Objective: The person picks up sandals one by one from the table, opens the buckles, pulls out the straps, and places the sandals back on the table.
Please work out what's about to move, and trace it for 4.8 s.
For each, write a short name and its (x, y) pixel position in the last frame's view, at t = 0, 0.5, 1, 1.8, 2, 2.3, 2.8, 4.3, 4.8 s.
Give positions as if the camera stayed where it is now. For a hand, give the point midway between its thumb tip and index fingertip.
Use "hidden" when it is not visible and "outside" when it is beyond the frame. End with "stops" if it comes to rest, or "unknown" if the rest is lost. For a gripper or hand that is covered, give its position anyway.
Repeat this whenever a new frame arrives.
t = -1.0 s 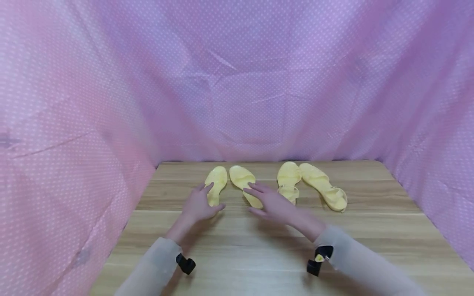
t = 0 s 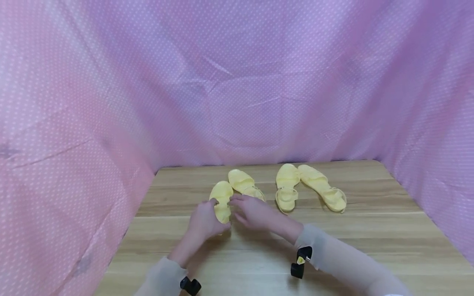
yellow sandal: (221, 203) (238, 222) (250, 230) (257, 227) stops
left hand: (221, 217) (239, 240) (256, 243) (262, 243) (262, 242) (263, 242) (268, 243) stops
right hand: (228, 210) (240, 224) (256, 233) (262, 237) (263, 237) (263, 238) (268, 240) (265, 238) (265, 236)

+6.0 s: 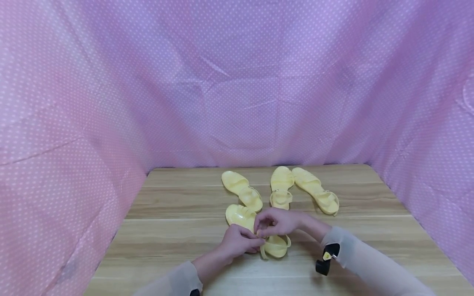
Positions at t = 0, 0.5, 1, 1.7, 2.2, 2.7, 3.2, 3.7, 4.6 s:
left hand: (262, 245) (262, 245) (262, 245) (261, 245) (261, 245) (260, 245) (261, 245) (260, 246) (254, 238)

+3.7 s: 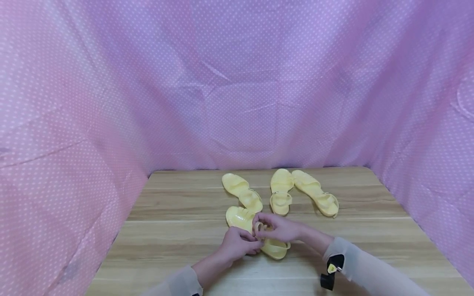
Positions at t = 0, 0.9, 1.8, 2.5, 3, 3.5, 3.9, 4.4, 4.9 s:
left hand: (260, 247) (254, 239) (263, 240) stops
right hand: (253, 235) (256, 236) (262, 234) stops

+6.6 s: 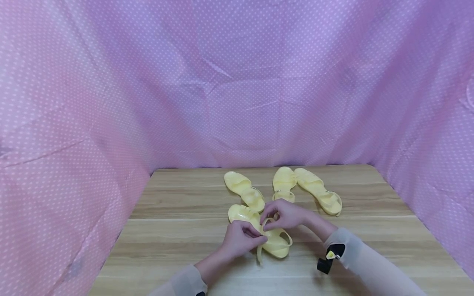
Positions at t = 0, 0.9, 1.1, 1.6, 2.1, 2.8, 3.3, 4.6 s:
right hand: (261, 230) (261, 228) (261, 226) (262, 226) (261, 225) (261, 222) (264, 222) (265, 219)

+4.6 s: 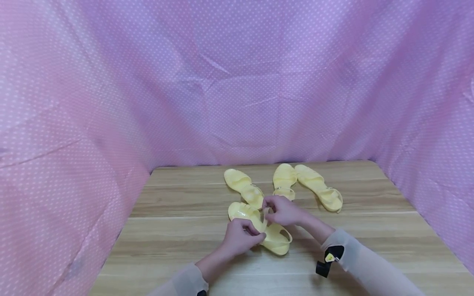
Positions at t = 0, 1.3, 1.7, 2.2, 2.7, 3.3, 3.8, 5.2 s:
yellow sandal: (258, 228) (258, 228) (258, 228) (257, 227) (249, 228) (211, 203) (205, 206) (208, 208)
left hand: (261, 239) (261, 239) (261, 240) (237, 212) (230, 206) (207, 181) (205, 183) (231, 187)
right hand: (265, 217) (261, 219) (261, 215) (273, 232) (262, 243) (213, 223) (206, 226) (252, 203)

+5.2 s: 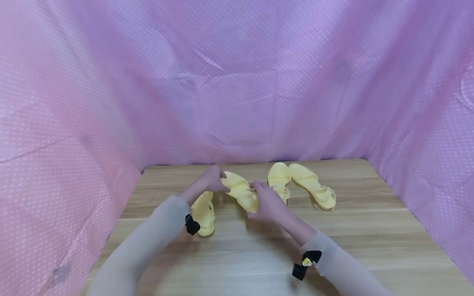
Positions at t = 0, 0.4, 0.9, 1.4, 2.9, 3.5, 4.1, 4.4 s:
yellow sandal: (241, 191) (258, 223) (262, 235) (266, 239) (261, 236) stops
left hand: (225, 186) (236, 217) (241, 231) (255, 225) (276, 239) (273, 237) stops
right hand: (248, 202) (269, 234) (272, 254) (278, 247) (280, 241) (278, 239) (274, 238) (273, 238)

